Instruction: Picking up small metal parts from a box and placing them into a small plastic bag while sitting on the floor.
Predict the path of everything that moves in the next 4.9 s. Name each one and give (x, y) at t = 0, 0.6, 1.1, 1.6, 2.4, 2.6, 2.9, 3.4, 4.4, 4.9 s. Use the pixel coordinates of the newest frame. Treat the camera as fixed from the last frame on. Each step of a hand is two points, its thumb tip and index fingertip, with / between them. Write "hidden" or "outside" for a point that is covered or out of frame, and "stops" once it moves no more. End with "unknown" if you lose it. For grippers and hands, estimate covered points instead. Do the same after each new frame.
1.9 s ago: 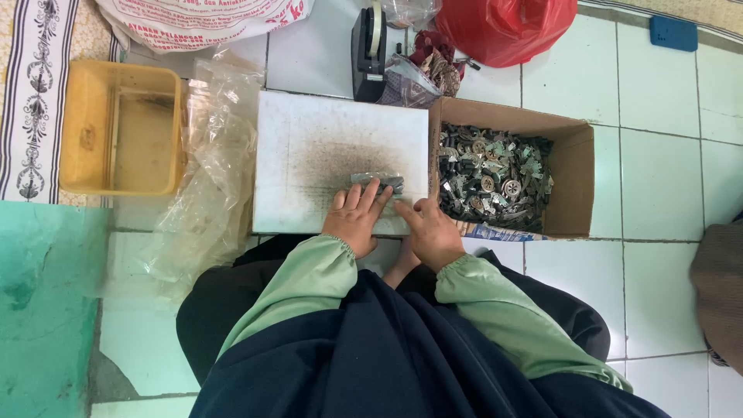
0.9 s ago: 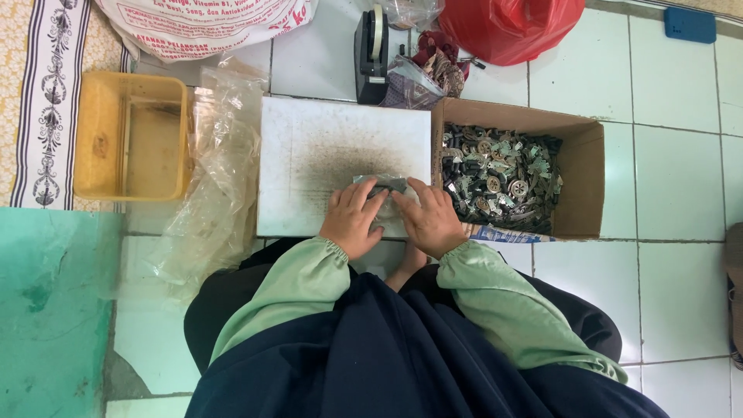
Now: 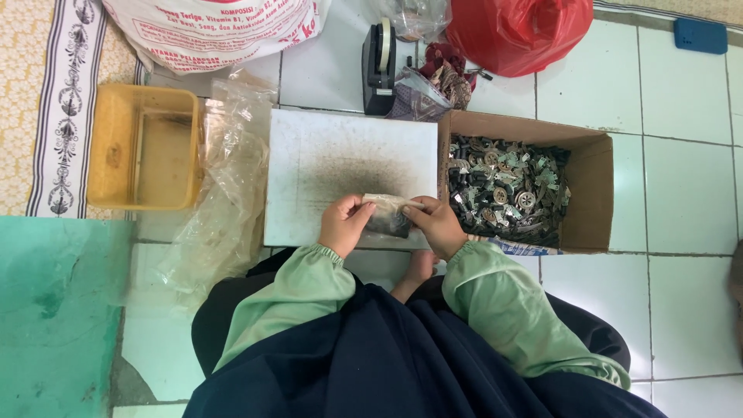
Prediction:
small plastic bag of metal parts: (388, 216) (371, 245) (290, 263) (174, 143) (159, 127) (147, 118) (164, 115) stops
left hand: (372, 207)/(370, 213) (345, 225)/(351, 248) (267, 264)/(255, 238) (138, 175)/(123, 168) (102, 108)/(145, 119) (91, 96)/(143, 106) (109, 125)/(140, 117) (318, 245)/(312, 218) (449, 264)/(442, 227) (421, 183)/(422, 162)
right hand: (407, 207)/(402, 209) (394, 229)/(389, 230) (302, 265)/(306, 252) (192, 153)/(196, 141) (176, 122)/(181, 121) (164, 124)/(176, 124) (168, 148)/(168, 134) (313, 249)/(315, 234) (434, 245)/(437, 240) (466, 117)/(465, 112)

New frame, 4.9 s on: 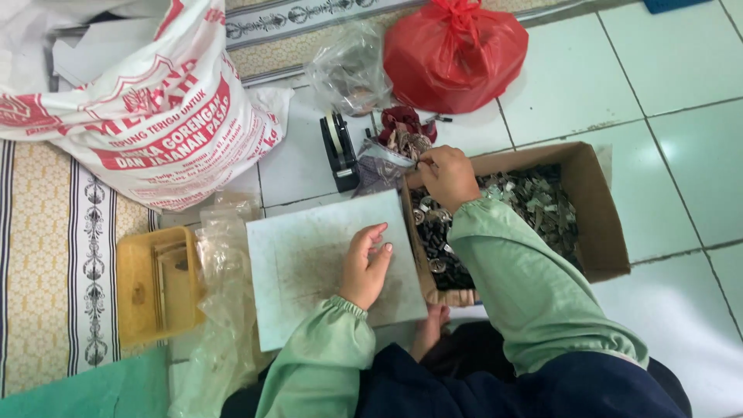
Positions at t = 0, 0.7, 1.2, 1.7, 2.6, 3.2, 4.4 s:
purple and white patterned cloth: (383, 166) (370, 209) (382, 275) (437, 331) (443, 323) (436, 331) (415, 296)
left hand: (389, 246)/(386, 225) (344, 227)/(346, 205) (400, 347)/(433, 312) outside/(480, 346) (468, 370)/(467, 330) (472, 414)/outside (439, 358)/(447, 332)
right hand: (424, 164)/(422, 159) (387, 249)/(395, 247) (427, 389)/(418, 352) (467, 373)/(458, 369) (466, 340)/(462, 339) (455, 329)/(456, 353) (426, 291)/(419, 297)

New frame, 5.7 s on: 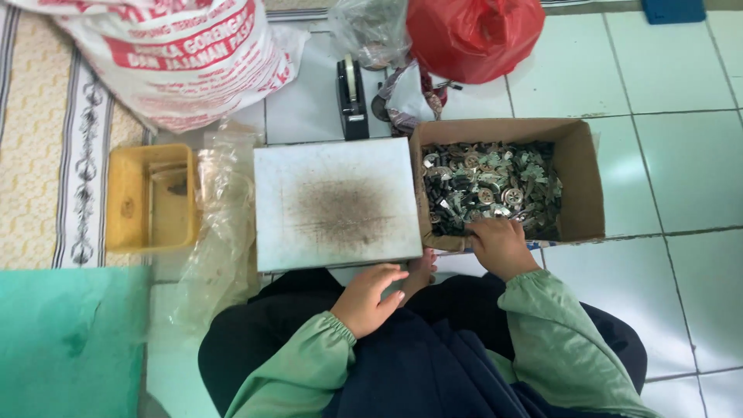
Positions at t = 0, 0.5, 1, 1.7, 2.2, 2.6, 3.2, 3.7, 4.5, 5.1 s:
flat tapered metal part: hidden hidden hidden hidden hidden hidden (470, 199) (400, 218) (380, 214) (377, 219)
left hand: (403, 292)/(409, 270) (416, 295)/(420, 276) (456, 272)/(458, 243) (460, 256)/(455, 244) (440, 214)/(439, 206) (441, 214)/(443, 206) (458, 209)/(453, 207) (388, 223)/(386, 220) (375, 229)/(373, 217) (488, 222)/(483, 221)
right hand: (473, 238)/(469, 227) (520, 234)/(511, 226) (509, 213)/(505, 203) (451, 218)/(461, 204) (457, 197)/(468, 200) (462, 191)/(462, 191) (479, 210)/(471, 203) (406, 225)/(404, 214) (394, 214)/(389, 208) (540, 225)/(537, 221)

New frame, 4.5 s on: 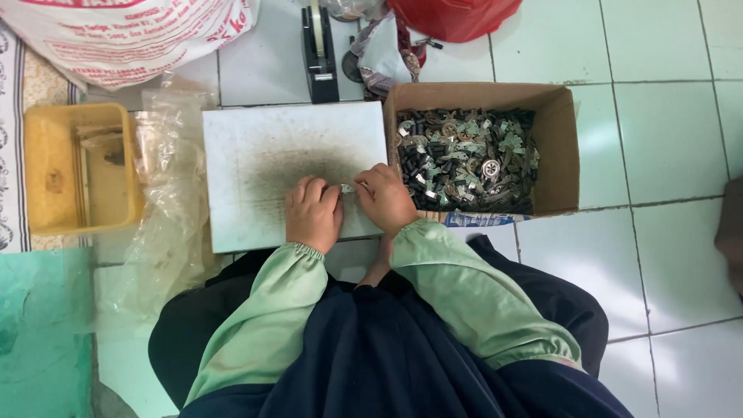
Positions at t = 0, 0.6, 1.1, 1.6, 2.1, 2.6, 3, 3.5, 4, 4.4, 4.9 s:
flat tapered metal part: hidden hidden (484, 177) (479, 185) (356, 217) (339, 200) (344, 202) stops
flat tapered metal part: hidden hidden hidden hidden hidden hidden hidden hidden hidden (486, 155) (464, 163)
left hand: (340, 202)/(337, 190) (460, 189)/(454, 188) (480, 189)/(484, 181) (458, 194)/(466, 174) (343, 216)/(347, 211) (337, 213)/(339, 206) (405, 202)/(409, 196) (439, 202)/(439, 195) (438, 201)/(441, 192) (438, 200)/(438, 194) (431, 200)/(430, 196)
right hand: (360, 186)/(354, 180) (512, 189)/(508, 185) (511, 189)/(508, 183) (484, 198)/(481, 194) (375, 209)/(374, 206) (359, 201)/(361, 197) (421, 197)/(417, 191) (509, 181)/(507, 171) (461, 187)/(449, 176) (489, 169)/(483, 161) (455, 171)/(459, 173)

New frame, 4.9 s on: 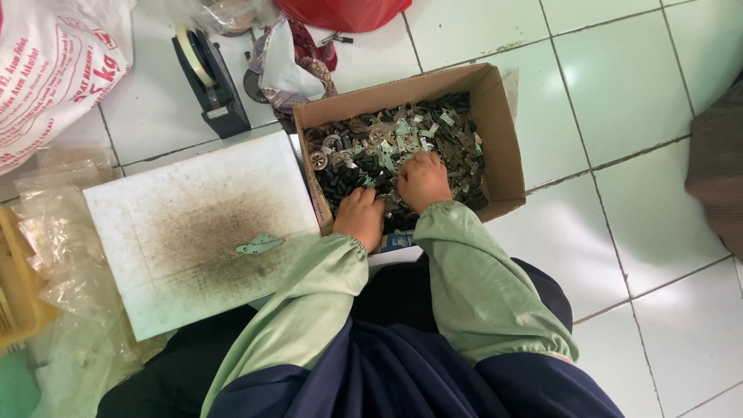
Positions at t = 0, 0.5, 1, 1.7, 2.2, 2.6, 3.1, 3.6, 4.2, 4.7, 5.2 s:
flat tapered metal part: (403, 171) (361, 220) (270, 225) (276, 218) (266, 235) stops
flat tapered metal part: hidden hidden hidden hidden hidden hidden (431, 174) (304, 228) (278, 215) (278, 228) (278, 228)
left hand: (380, 211)/(379, 206) (365, 217)/(357, 196) (265, 221)/(261, 220) (285, 225)/(280, 216) (410, 204)/(408, 192) (415, 178)/(419, 164) (422, 178)/(427, 167) (290, 239)/(292, 231) (266, 235)/(268, 220) (358, 222)/(361, 209) (395, 181)/(392, 180)
right hand: (401, 175)/(406, 176) (374, 203)/(371, 204) (305, 214)/(297, 208) (293, 220)/(286, 209) (453, 166)/(453, 156) (443, 167)/(445, 159) (444, 180)/(439, 176) (323, 223)/(320, 218) (295, 211)/(294, 206) (382, 197)/(377, 189) (411, 183)/(417, 174)

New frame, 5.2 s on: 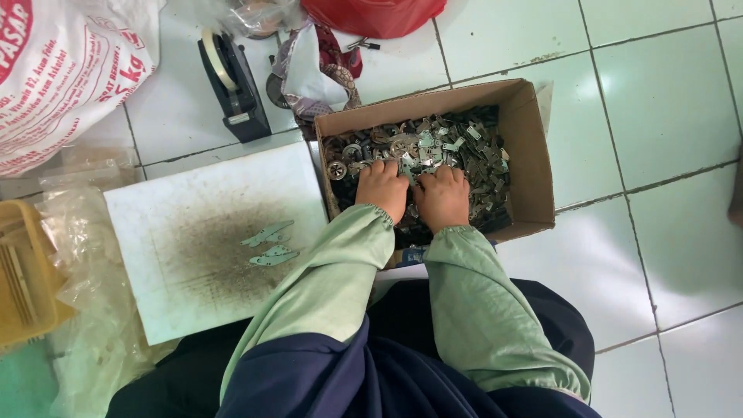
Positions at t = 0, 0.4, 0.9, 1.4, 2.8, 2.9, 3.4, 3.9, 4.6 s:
flat tapered metal part: hidden (426, 185) (334, 245) (272, 243) (265, 255) (265, 255) (265, 255) hidden hidden
flat tapered metal part: hidden hidden hidden hidden hidden hidden (435, 212) (277, 227) (270, 223)
left hand: (399, 187)/(397, 186) (399, 191)/(407, 176) (324, 243)/(323, 234) (262, 246)/(263, 241) (426, 188)/(427, 181) (425, 190)/(427, 183) (425, 213)/(431, 208) (258, 238)/(260, 225) (262, 244)/(260, 227)
right hand: (416, 189)/(422, 181) (426, 190)/(428, 183) (359, 244)/(353, 236) (298, 236)/(294, 232) (451, 188)/(452, 177) (451, 189)/(453, 181) (447, 217)/(445, 211) (298, 220)/(295, 215) (285, 216)/(285, 209)

